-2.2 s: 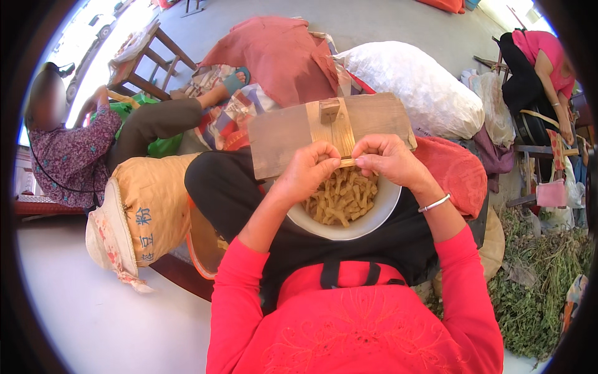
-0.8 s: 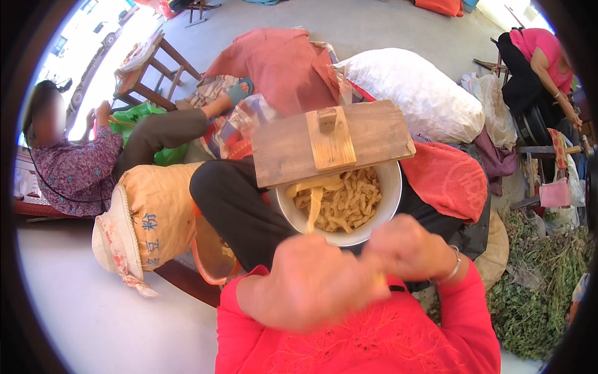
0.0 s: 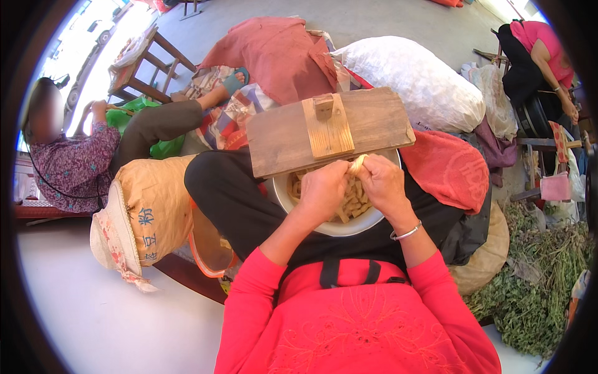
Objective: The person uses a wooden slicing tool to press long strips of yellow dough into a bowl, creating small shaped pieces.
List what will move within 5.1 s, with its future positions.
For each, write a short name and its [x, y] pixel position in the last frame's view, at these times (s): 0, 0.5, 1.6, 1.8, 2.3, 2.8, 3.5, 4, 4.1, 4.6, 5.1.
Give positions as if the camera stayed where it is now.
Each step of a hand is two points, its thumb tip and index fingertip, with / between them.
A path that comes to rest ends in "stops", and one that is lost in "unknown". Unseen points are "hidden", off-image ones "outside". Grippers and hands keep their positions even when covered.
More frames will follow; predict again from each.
long yellow dough strip: [357, 165] [352, 178] [346, 163] [337, 147] [316, 136] [354, 181] [381, 151] [358, 166] [358, 173] [352, 159] [349, 171]
left hand: [348, 176]/[352, 165] [355, 186]/[351, 171] [337, 166]/[335, 164] [325, 149]/[325, 149] [309, 132]/[306, 132] [346, 181]/[348, 192] [377, 176]/[385, 151] [345, 174]/[347, 163] [346, 179]/[349, 165] [350, 162]/[344, 163] [333, 181]/[331, 176]
right hand: [356, 165]/[355, 160] [350, 177]/[340, 177] [352, 162]/[347, 161] [351, 144]/[347, 144] [350, 135]/[348, 132] [352, 155]/[367, 163] [375, 150]/[363, 137] [353, 167]/[354, 168] [350, 171]/[345, 178] [354, 166]/[350, 163] [363, 155]/[361, 136]

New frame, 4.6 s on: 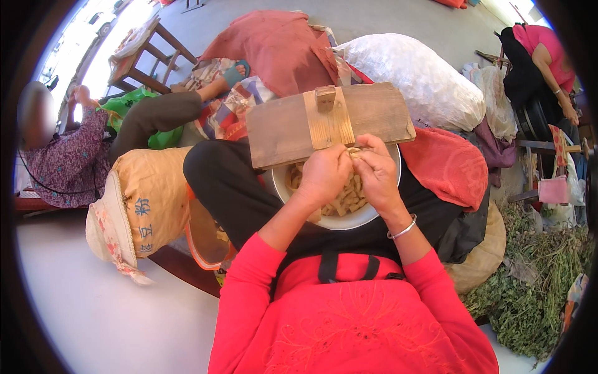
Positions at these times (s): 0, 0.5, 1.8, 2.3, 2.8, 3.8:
long yellow dough strip: [353, 152] [349, 164] [333, 146] [383, 218] [372, 186] [358, 174]
left hand: [350, 155]/[344, 156] [334, 173]/[331, 169] [334, 146]/[335, 149] [378, 218]/[364, 209] [357, 145]/[367, 162] [349, 178]/[355, 162]
right hand: [355, 160]/[351, 156] [365, 148]/[363, 129] [341, 147]/[343, 139] [371, 188]/[382, 192] [357, 192]/[345, 190] [353, 171]/[343, 172]

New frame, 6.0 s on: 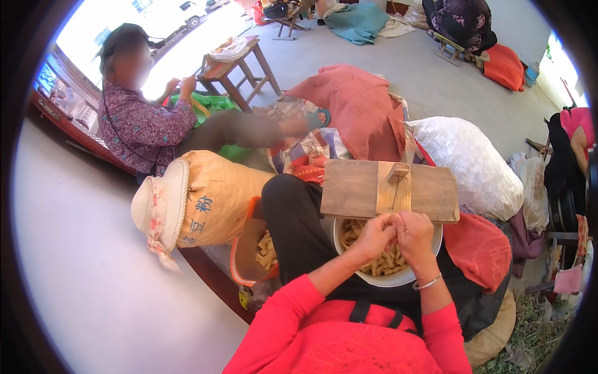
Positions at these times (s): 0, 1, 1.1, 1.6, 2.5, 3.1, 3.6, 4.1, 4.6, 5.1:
long yellow dough strip: [393, 224] [410, 217] [409, 219] [401, 236] [392, 229] [398, 218] [384, 196] [398, 238] [426, 259] [411, 218]
left hand: [398, 224]/[399, 231] [406, 230]/[407, 231] [404, 231]/[404, 231] [397, 243]/[399, 233] [374, 235]/[378, 229] [386, 218]/[387, 221] [376, 190]/[374, 191] [394, 228]/[397, 237] [427, 223]/[431, 230] [408, 230]/[409, 228]
right hand: [395, 218]/[401, 223] [412, 217]/[413, 218] [411, 220]/[414, 222] [399, 235]/[390, 232] [414, 231]/[423, 207] [411, 219]/[409, 218] [404, 198]/[403, 195] [408, 212]/[417, 220] [418, 260]/[406, 255] [413, 216]/[412, 206]

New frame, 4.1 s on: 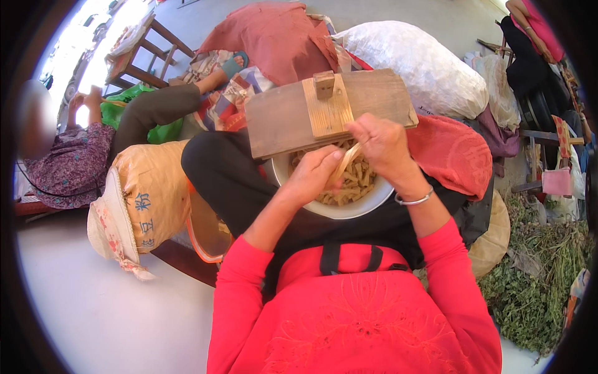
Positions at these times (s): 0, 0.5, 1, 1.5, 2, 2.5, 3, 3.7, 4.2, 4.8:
long yellow dough strip: [347, 161] [380, 185] [356, 134] [352, 154] [348, 142] [341, 146] [330, 118] [337, 155] [399, 213] [360, 145]
left hand: [338, 151]/[346, 160] [365, 136]/[376, 143] [356, 149]/[358, 146] [351, 162]/[352, 143] [338, 152]/[339, 154] [337, 152]/[333, 147] [318, 121]/[320, 120] [345, 137]/[345, 141] [387, 137]/[389, 149] [346, 156]/[346, 147]
right hand: [349, 128]/[364, 135] [369, 188]/[350, 185] [357, 131]/[352, 119] [348, 152]/[338, 152] [356, 141]/[354, 135] [350, 140]/[345, 134] [349, 116]/[347, 116] [338, 127]/[345, 126] [390, 218]/[372, 214] [353, 147]/[353, 152]

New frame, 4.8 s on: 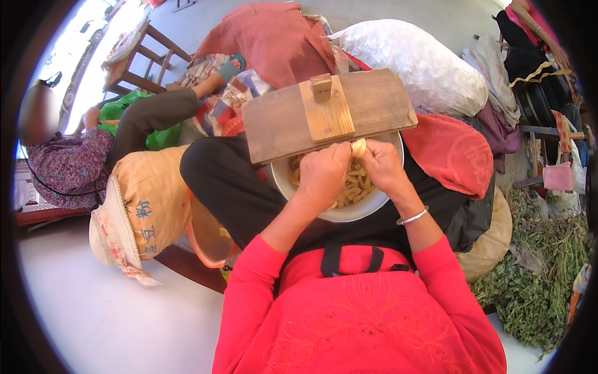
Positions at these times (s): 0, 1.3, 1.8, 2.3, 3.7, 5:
long yellow dough strip: [359, 147] [342, 163] [333, 130] [329, 117] [327, 171] [363, 137]
left hand: [345, 159]/[345, 149] [328, 163]/[325, 161] [322, 134]/[323, 135] [313, 118]/[314, 120] [318, 184]/[325, 186] [365, 156]/[370, 150]
right hand: [351, 149]/[352, 154] [357, 164]/[366, 165] [347, 127]/[345, 130] [347, 114]/[347, 112] [339, 170]/[336, 153] [363, 135]/[359, 124]

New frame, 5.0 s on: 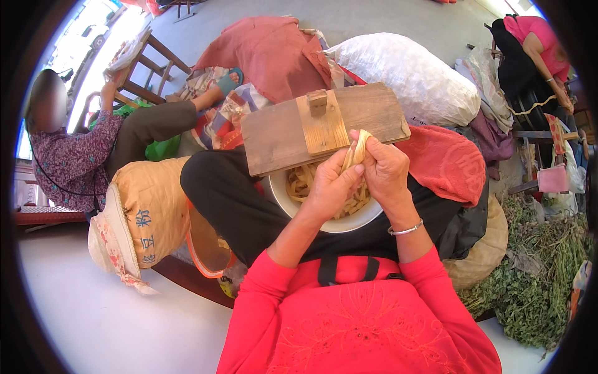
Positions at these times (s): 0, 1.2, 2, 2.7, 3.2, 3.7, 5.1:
long yellow dough strip: [358, 150] [344, 165] [341, 167] [321, 137] [337, 162] [347, 154] [348, 168]
left hand: [360, 168]/[365, 162] [340, 163]/[342, 160] [335, 171]/[335, 162] [309, 132]/[308, 132] [333, 150]/[336, 160] [347, 167]/[352, 155] [336, 170]/[342, 184]
right hand: [358, 147]/[355, 137] [349, 168]/[347, 164] [348, 156]/[344, 157] [339, 131]/[339, 128] [337, 141]/[345, 142] [342, 150]/[335, 145] [353, 156]/[349, 154]

